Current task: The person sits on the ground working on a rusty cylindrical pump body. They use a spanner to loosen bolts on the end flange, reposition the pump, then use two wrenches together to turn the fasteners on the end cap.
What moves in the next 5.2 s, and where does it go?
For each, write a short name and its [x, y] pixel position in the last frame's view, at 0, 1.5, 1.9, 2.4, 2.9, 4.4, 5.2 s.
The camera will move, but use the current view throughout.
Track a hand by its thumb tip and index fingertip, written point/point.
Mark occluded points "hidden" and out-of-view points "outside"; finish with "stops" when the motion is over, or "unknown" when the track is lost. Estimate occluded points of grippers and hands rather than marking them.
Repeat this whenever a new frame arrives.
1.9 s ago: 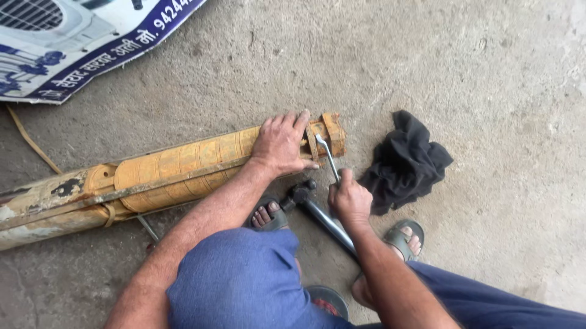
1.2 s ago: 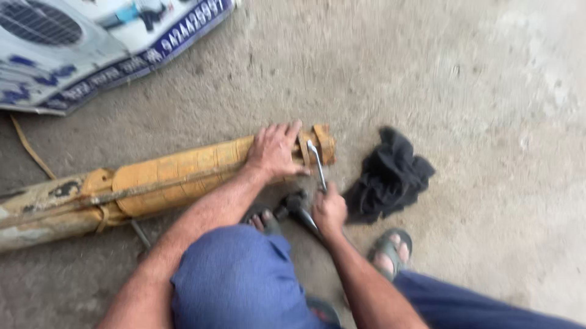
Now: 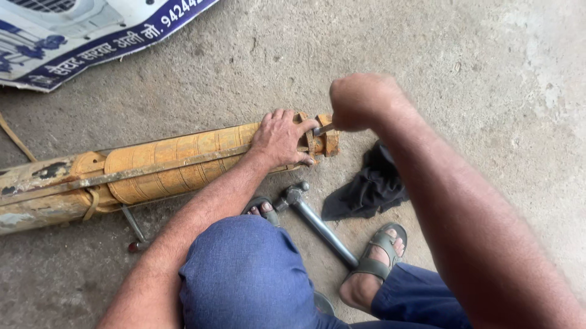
silver ring spanner: [327, 128] [335, 133] [333, 145] [331, 132] [331, 138] [318, 166] [315, 164]
left hand: [312, 166]/[316, 126] [309, 169]/[319, 127] [311, 168]/[317, 133] [312, 167]/[320, 129] [311, 164]/[319, 131] [306, 174]/[313, 124] [302, 168]/[310, 116]
right hand: [342, 120]/[353, 118] [351, 134]/[362, 136] [349, 138]/[356, 154] [357, 128]/[365, 140] [354, 144]/[360, 154] [317, 180]/[322, 173] [315, 184]/[315, 183]

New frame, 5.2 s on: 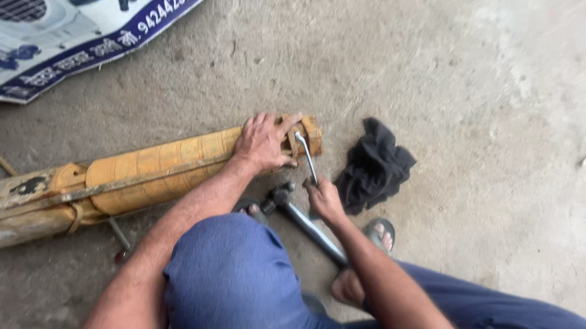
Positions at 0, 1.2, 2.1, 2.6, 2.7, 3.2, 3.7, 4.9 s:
silver ring spanner: [309, 162] [306, 134] [315, 169] [308, 173] [308, 166] [330, 156] [331, 141] [317, 124]
left hand: [295, 166]/[299, 113] [296, 168]/[301, 132] [293, 166]/[300, 111] [293, 171]/[298, 118] [293, 171]/[299, 119] [299, 170]/[299, 112] [299, 168]/[307, 123] [304, 166]/[308, 131]
right hand: [310, 182]/[311, 181] [325, 126]/[332, 133] [320, 193]/[325, 189] [308, 182]/[312, 185] [309, 180]/[312, 185] [338, 175]/[345, 170] [347, 146]/[354, 156] [329, 110]/[340, 112]

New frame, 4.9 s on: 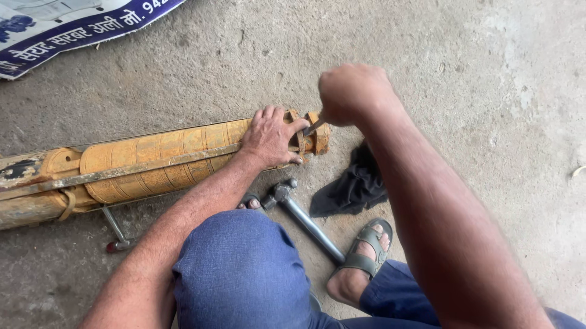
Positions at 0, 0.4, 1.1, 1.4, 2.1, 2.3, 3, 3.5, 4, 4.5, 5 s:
silver ring spanner: [318, 123] [313, 131] [317, 160] [306, 165] [311, 160] [313, 157] [303, 158] [305, 162] [325, 154] [329, 150] [320, 116]
left hand: [299, 164]/[306, 130] [299, 165]/[308, 125] [294, 169]/[303, 111] [290, 169]/[304, 116] [295, 167]/[304, 115] [295, 167]/[305, 111] [287, 165]/[291, 122] [287, 160]/[291, 122] [292, 163]/[299, 123] [295, 164]/[306, 114] [298, 164]/[304, 123]
right hand: [332, 111]/[342, 114] [337, 136]/[339, 140] [327, 179]/[330, 178] [301, 184]/[313, 173] [308, 178]/[317, 177] [312, 178]/[316, 174] [305, 182]/[305, 181] [304, 174]/[309, 176] [315, 176]/[322, 176] [337, 168]/[345, 163] [335, 108]/[347, 104]

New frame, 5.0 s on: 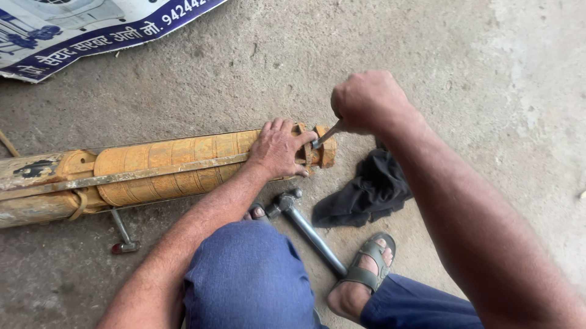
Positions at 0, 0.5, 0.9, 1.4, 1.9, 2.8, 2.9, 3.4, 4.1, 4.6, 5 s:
silver ring spanner: [331, 133] [317, 146] [327, 138] [319, 146] [333, 159] [320, 170] [318, 169] [324, 171] stops
left hand: [307, 177]/[315, 138] [307, 179]/[314, 140] [306, 178]/[315, 141] [306, 179]/[321, 129] [308, 176]/[316, 123] [302, 175]/[316, 126] [302, 175]/[315, 125] stops
right hand: [346, 125]/[357, 121] [336, 128]/[350, 148] [344, 117]/[354, 131] [344, 157]/[347, 164] [343, 174]/[354, 179] [305, 182]/[315, 182] [306, 180]/[315, 180] [321, 190]/[328, 176] [315, 192]/[317, 191] [315, 189]/[317, 192] [322, 189]/[327, 186]

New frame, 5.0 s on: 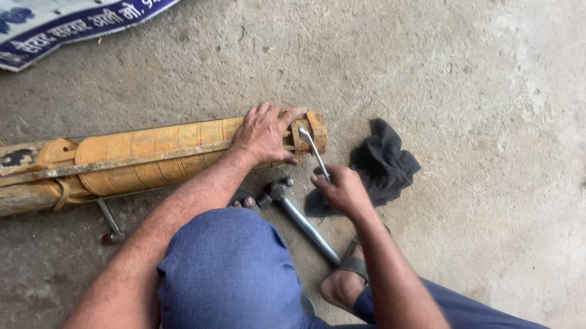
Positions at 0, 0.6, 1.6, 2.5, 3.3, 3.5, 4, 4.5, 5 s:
silver ring spanner: [318, 156] [321, 158] [316, 113] [319, 148] [308, 164] [307, 161] [314, 160] [320, 159] [312, 165]
left hand: [296, 166]/[303, 108] [295, 167]/[306, 114] [297, 167]/[305, 127] [296, 167]/[307, 113] [294, 169]/[304, 115] [294, 168]/[303, 113] stops
right hand: [314, 178]/[319, 175] [324, 184]/[333, 172] [327, 101]/[330, 90] [336, 161]/[335, 164] [296, 184]/[311, 169] [300, 182]/[313, 170] [317, 189]/[324, 176] [320, 183]/[326, 166] [302, 187]/[310, 177]

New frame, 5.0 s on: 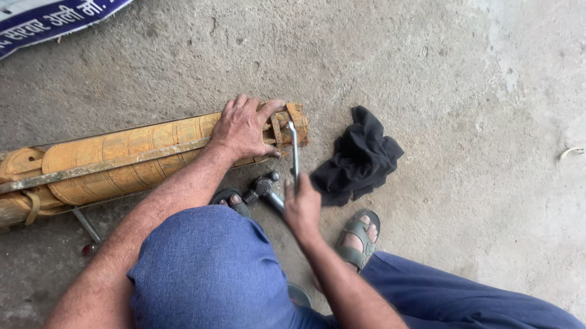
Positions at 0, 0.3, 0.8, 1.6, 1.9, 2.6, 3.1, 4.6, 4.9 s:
silver ring spanner: [296, 156] [305, 148] [304, 92] [297, 76] [292, 77] [287, 80] [301, 120] [290, 158] [291, 152]
left hand: [278, 159]/[282, 101] [278, 160]/[285, 107] [280, 159]/[288, 114] [280, 162]/[285, 120] [280, 162]/[284, 117] [280, 163]/[276, 105] [279, 162]/[277, 103] [277, 162]/[275, 109] [273, 156]/[275, 103]
right hand: [287, 179]/[295, 169] [312, 168]/[318, 160] [307, 56]/[316, 64] [296, 20]/[299, 39] [290, 26]/[287, 38] [281, 17]/[288, 30] [315, 109]/[323, 120] [283, 171]/[289, 162] [289, 177]/[297, 164]

